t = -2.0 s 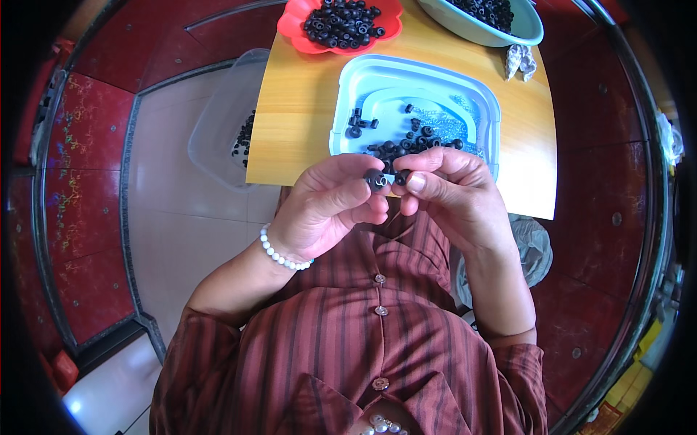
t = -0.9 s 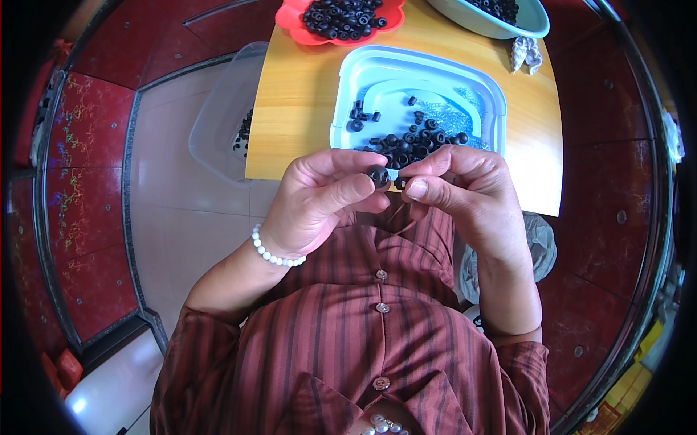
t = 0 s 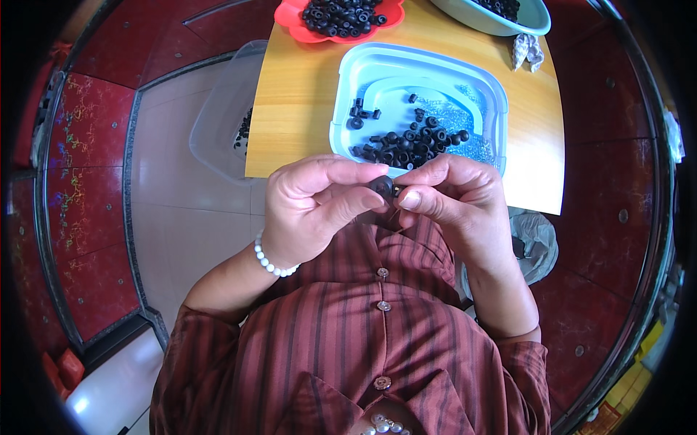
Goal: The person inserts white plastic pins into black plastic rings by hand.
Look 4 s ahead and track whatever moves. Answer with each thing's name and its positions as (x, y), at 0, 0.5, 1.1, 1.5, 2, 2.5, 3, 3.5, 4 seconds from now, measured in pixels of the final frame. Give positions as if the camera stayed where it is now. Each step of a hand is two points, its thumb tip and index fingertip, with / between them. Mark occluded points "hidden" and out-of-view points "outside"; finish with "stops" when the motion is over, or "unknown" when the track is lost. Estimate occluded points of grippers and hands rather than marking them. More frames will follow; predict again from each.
black plastic ring: (381, 189) (381, 200) (385, 235) (379, 232) (396, 251) (388, 250) (386, 238) (386, 235) (391, 256)
small black plastic insert: (397, 192) (398, 205) (401, 238) (394, 233) (415, 252) (408, 252) (408, 237) (404, 236) (406, 256)
left hand: (375, 195)/(383, 166) (378, 208)/(383, 180) (379, 253)/(390, 219) (377, 253)/(384, 212) (392, 267)/(408, 225) (392, 272)/(397, 228) (391, 260)/(388, 215) (391, 256)/(390, 211) (398, 271)/(403, 234)
right hand: (412, 192)/(407, 187) (417, 201)/(403, 187) (415, 231)/(391, 213) (407, 230)/(372, 219) (437, 258)/(400, 224) (428, 257)/(388, 230) (424, 236)/(414, 222) (423, 233)/(415, 225) (423, 253)/(388, 231)

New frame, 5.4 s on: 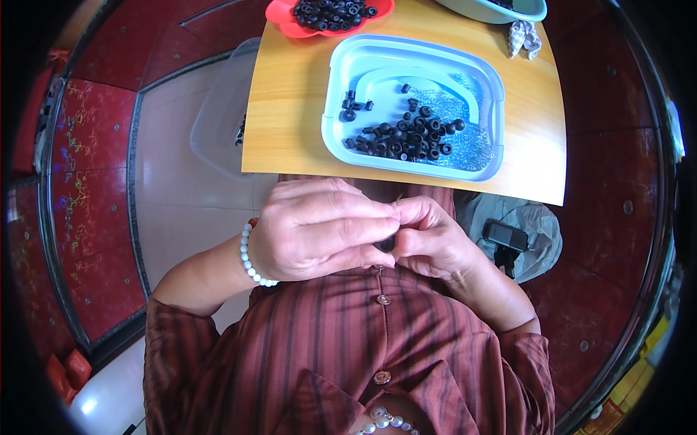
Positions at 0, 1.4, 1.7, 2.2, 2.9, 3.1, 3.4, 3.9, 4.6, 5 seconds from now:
black plastic ring: (384, 243) (340, 87) outside hidden hidden hidden hidden hidden hidden hidden
black plastic ring: (346, 115) (346, 115) (346, 115) (346, 115) (348, 117) (355, 119) (362, 131) (382, 163) (364, 185) (330, 153)
small black plastic insert: (368, 105) (368, 105) (368, 105) (368, 105) (368, 105) (368, 105) (368, 105) (368, 105) (368, 105) (378, 120)
left hand: (385, 259)/(390, 221) (351, 112)/(352, 89) outside (346, 113)/(347, 106) (345, 122)/(347, 111) (354, 122)/(354, 112) (365, 140)/(364, 123) (379, 173)/(385, 148) (358, 191)/(375, 170) (320, 158)/(334, 136)
right hand: (398, 235)/(379, 226) (411, 172)/(395, 170) (432, 90)/(433, 87) (433, 89)/(434, 92) (402, 103)/(404, 100) (391, 104)/(395, 103) (417, 113)/(417, 110) (414, 169)/(417, 161) (377, 187)/(389, 175) (375, 109)/(374, 101)

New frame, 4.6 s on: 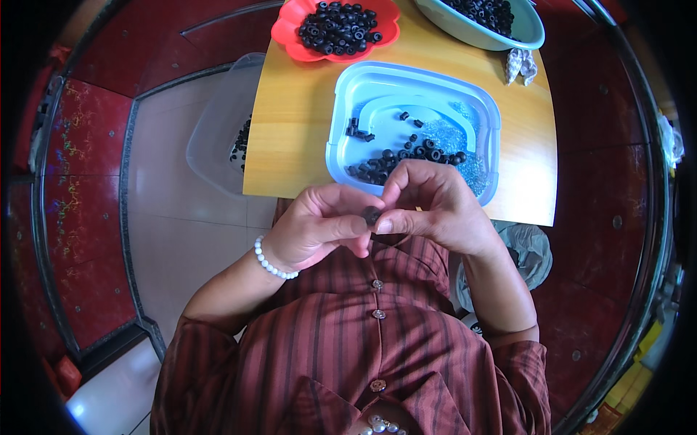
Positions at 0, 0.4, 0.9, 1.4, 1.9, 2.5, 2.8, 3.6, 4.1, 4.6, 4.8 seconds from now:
black plastic ring: (371, 215) (340, 184) (360, 194) (375, 209) (374, 217) (387, 226) (385, 235) (386, 213) outside hidden hidden
small black plastic insert: (369, 137) (380, 151) (402, 178) (398, 211) (389, 222) (401, 230) (397, 237) hidden hidden hidden hidden
left hand: (364, 220)/(380, 199) (327, 187)/(342, 166) (340, 197)/(362, 169) (353, 210)/(377, 184) (363, 219)/(378, 195) (385, 232)/(394, 208) (380, 249)/(396, 221) (389, 222)/(396, 196) outside (396, 148)/(398, 137) (398, 154)/(400, 146)
right hand: (384, 217)/(393, 205) (377, 136)/(376, 127) (412, 177)/(404, 162) (414, 211)/(407, 200) (407, 215)/(404, 212) (410, 232)/(388, 208) (406, 235)/(390, 217) (403, 209)/(383, 200) (435, 129)/(433, 126) (433, 124)/(432, 120) (438, 127)/(439, 124)

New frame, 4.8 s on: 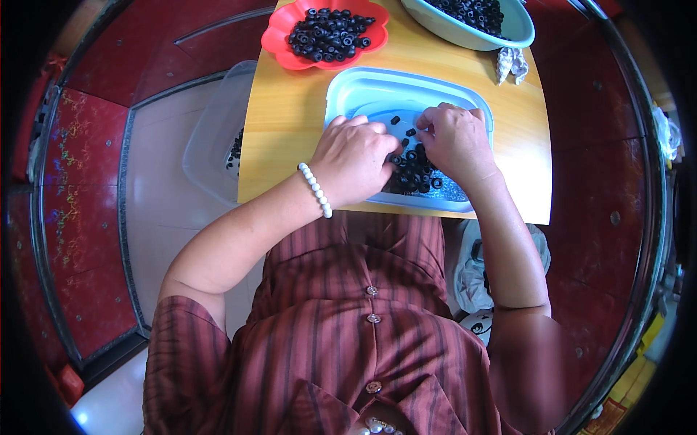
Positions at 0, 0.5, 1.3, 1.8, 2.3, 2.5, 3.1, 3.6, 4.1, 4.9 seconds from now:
black plastic ring: hidden (391, 152) (377, 134) (379, 132) (377, 160) (380, 168) (379, 200) (335, 174) (354, 188) (370, 199)
small black plastic insert: (395, 120) (395, 120) (395, 120) (395, 120) (395, 120) (395, 120) (395, 120) (393, 139) (388, 170) (386, 200)
left hand: (389, 159)/(391, 150) (388, 155)/(393, 145) (364, 125)/(387, 124) (370, 130)/(385, 121) (358, 159)/(380, 139) (365, 168)/(383, 145) (362, 198)/(379, 180) (319, 180)/(337, 154) (336, 196)/(358, 163) (359, 211)/(368, 174)
right hand: (429, 130)/(430, 128) (435, 119)/(434, 117) (430, 133)/(427, 118) (398, 145)/(405, 131) (415, 163)/(415, 155) (411, 173)/(411, 164) (390, 201)/(401, 187) (409, 117)/(405, 114) (398, 160)/(391, 157) (399, 185)/(392, 186)

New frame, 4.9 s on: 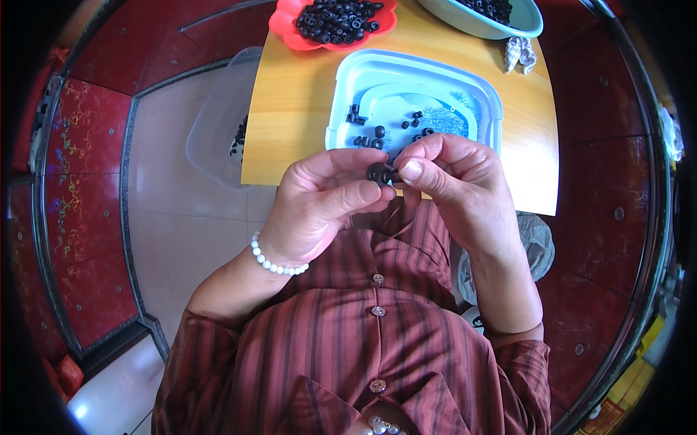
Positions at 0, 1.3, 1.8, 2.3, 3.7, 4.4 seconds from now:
black plastic ring: (380, 175) (385, 185) (385, 196) (385, 225) (387, 216) hidden
small black plastic insert: (396, 175) (401, 191) (402, 201) (401, 224) hidden hidden
left hand: (368, 188)/(378, 150) (380, 197)/(384, 164) (383, 209)/(390, 177) (387, 242)/(393, 207) (394, 230)/(397, 200) outside
right hand: (411, 159)/(403, 161) (419, 187)/(409, 173) (421, 196)/(396, 179) (414, 220)/(389, 200) (409, 204)/(379, 201) (440, 113)/(439, 111)

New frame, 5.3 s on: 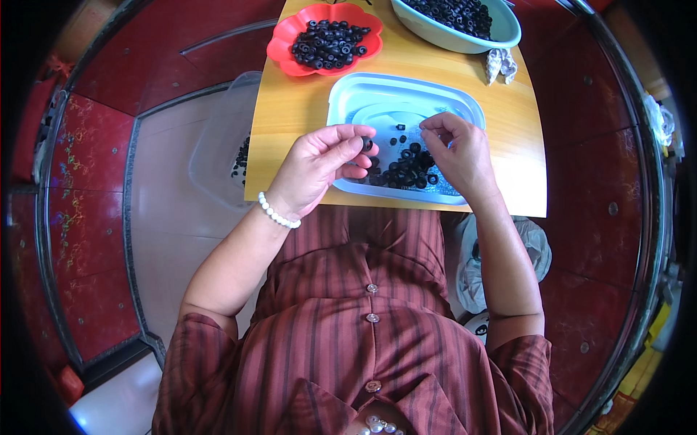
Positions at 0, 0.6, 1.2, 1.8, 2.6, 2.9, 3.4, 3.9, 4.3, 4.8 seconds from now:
black plastic ring: (366, 144) (380, 165) (334, 186) (352, 169) (382, 179) (383, 184) (381, 190) (373, 218) (369, 241) (315, 27)
small black plastic insert: hidden hidden hidden (399, 146) (402, 187) (397, 187) (394, 190) (388, 222) hidden hidden
left hand: (359, 139)/(374, 131) (369, 164)/(381, 151) (321, 186)/(343, 170) (334, 167)/(355, 152) (361, 177)/(382, 159) (365, 182)/(382, 165) (368, 190)/(382, 171) (379, 231)/(377, 196) (377, 256)/(376, 227) (323, 39)/(320, 26)
right hand: (433, 133)/(432, 126) (399, 166)/(400, 157) (399, 155)/(400, 152) (413, 146)/(399, 138) (417, 176)/(410, 171) (411, 178)/(407, 175) (411, 185)/(405, 177) (401, 215)/(375, 212) (388, 236)/(364, 235) (411, 155)/(409, 147)

